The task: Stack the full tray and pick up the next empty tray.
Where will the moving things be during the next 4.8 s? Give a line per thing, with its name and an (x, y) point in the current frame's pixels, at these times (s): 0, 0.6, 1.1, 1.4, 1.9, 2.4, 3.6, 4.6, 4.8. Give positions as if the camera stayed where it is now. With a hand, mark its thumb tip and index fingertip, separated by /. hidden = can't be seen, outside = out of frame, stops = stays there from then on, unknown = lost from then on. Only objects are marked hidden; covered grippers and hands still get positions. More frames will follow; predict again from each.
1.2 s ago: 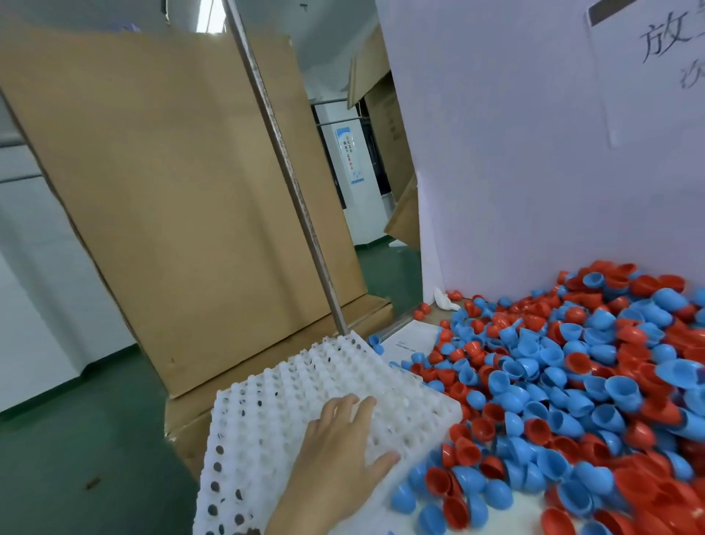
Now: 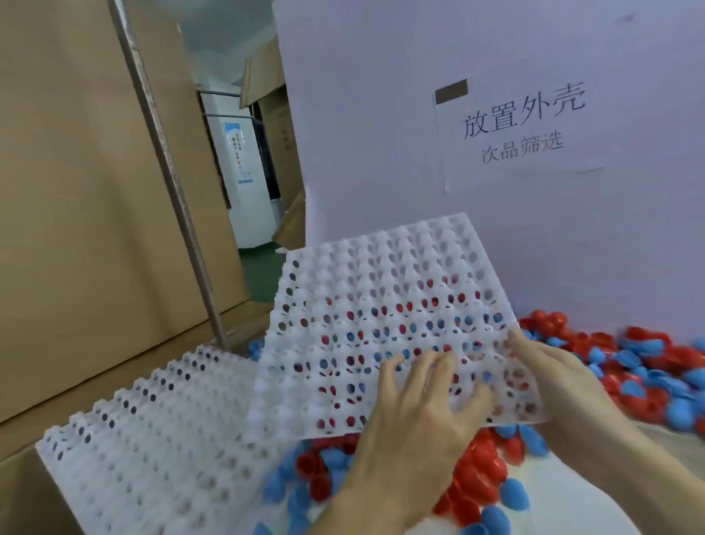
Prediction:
empty white perforated tray: (388, 331) (544, 364) (610, 372) (624, 373) (688, 392) outside (699, 358) outside outside
left hand: (426, 419)/(466, 396) (433, 348)/(409, 351) (474, 369)/(472, 369) (500, 357)/(506, 356) unknown
right hand: (505, 329)/(475, 343) outside/(702, 422) unknown

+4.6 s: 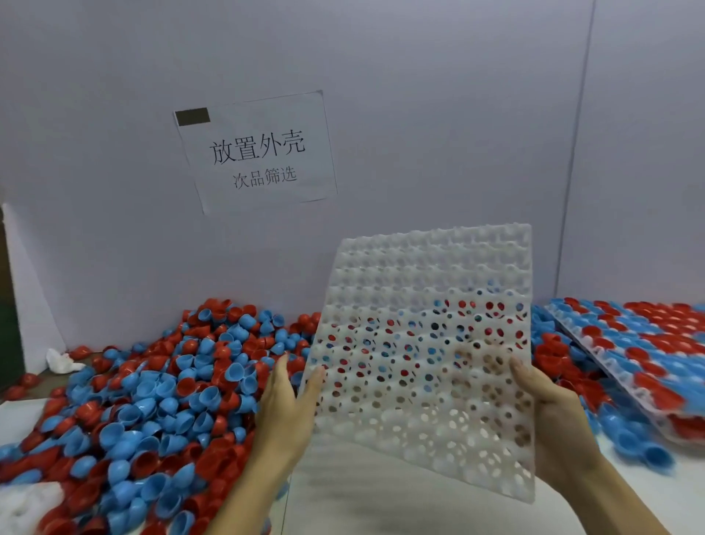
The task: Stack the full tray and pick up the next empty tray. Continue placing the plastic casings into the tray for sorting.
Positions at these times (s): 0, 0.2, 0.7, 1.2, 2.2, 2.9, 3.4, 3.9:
empty white perforated tray: (424, 351) (423, 360) (424, 447) (430, 497) (434, 448) (424, 417) stops
left hand: (322, 363)/(289, 346) (317, 369)/(315, 365) (305, 447)/(290, 491) (317, 495)/(296, 514) (415, 444)/(397, 404) (311, 367)/(303, 333) (319, 364)/(305, 333) (309, 341)/(306, 317)
right hand: (506, 362)/(472, 348) (522, 369)/(484, 360) (526, 430)/(514, 433) (520, 457)/(528, 482) (414, 422)/(415, 388) (385, 380)/(365, 370) (406, 366)/(389, 359) (401, 366)/(386, 360)

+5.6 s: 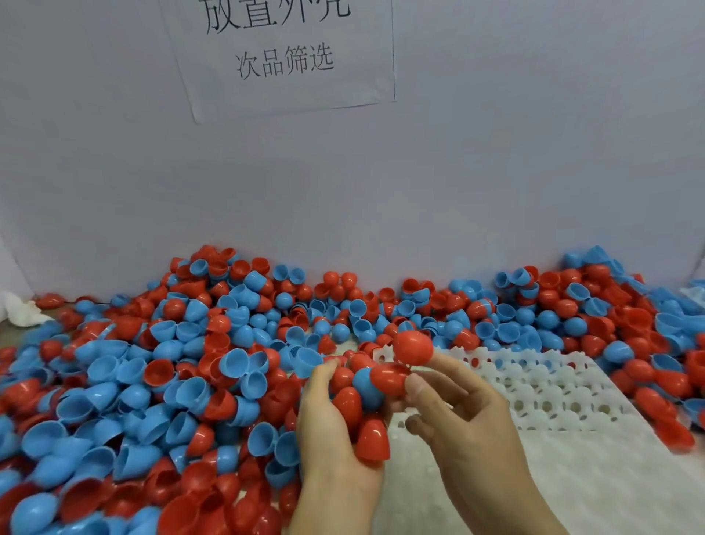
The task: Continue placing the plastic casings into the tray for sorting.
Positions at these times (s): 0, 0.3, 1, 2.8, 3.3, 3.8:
handful of mostly red casings: (369, 397) (385, 398) (386, 418) (315, 380) hidden hidden
right hand: (388, 387)/(400, 352) (430, 372)/(418, 347) (415, 377)/(407, 360) (325, 363)/(304, 347) outside/(408, 529) unknown

